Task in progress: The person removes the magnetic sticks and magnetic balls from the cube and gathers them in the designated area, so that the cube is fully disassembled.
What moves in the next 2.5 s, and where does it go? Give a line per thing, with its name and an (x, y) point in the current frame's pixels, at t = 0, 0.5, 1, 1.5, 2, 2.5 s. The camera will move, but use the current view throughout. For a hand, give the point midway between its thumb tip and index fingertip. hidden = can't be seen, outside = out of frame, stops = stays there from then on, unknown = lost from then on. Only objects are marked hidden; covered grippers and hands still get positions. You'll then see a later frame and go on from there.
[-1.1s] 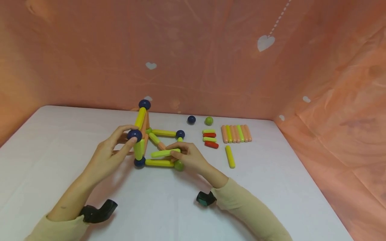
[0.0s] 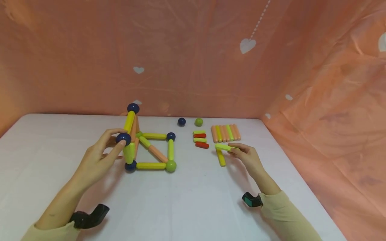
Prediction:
long yellow magnetic stick: (221, 157) (221, 157) (221, 157) (211, 155) (213, 163) (218, 158)
long lime-green magnetic stick: (227, 148) (228, 153) (223, 155) (218, 151) (221, 152) (223, 152)
right hand: (228, 147) (228, 150) (221, 153) (205, 153) (206, 149) (216, 150)

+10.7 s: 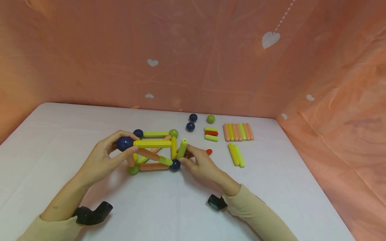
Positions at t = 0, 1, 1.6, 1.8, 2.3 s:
long lime-green magnetic stick: (182, 149) (224, 146) (244, 146) (242, 153) (242, 154)
right hand: (177, 158) (223, 156) (242, 155) stops

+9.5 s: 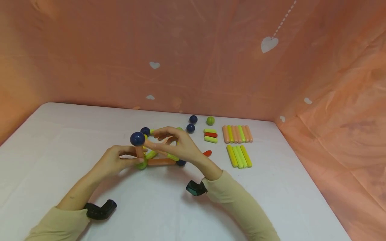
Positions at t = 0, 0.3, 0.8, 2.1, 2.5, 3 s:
dark blue magnetic ball: (138, 139) (138, 138) (138, 138) (141, 132) (161, 128) (186, 121)
left hand: (141, 158) (140, 152) stops
right hand: (152, 141) (139, 139) (134, 139) (138, 131) (158, 128) (180, 120)

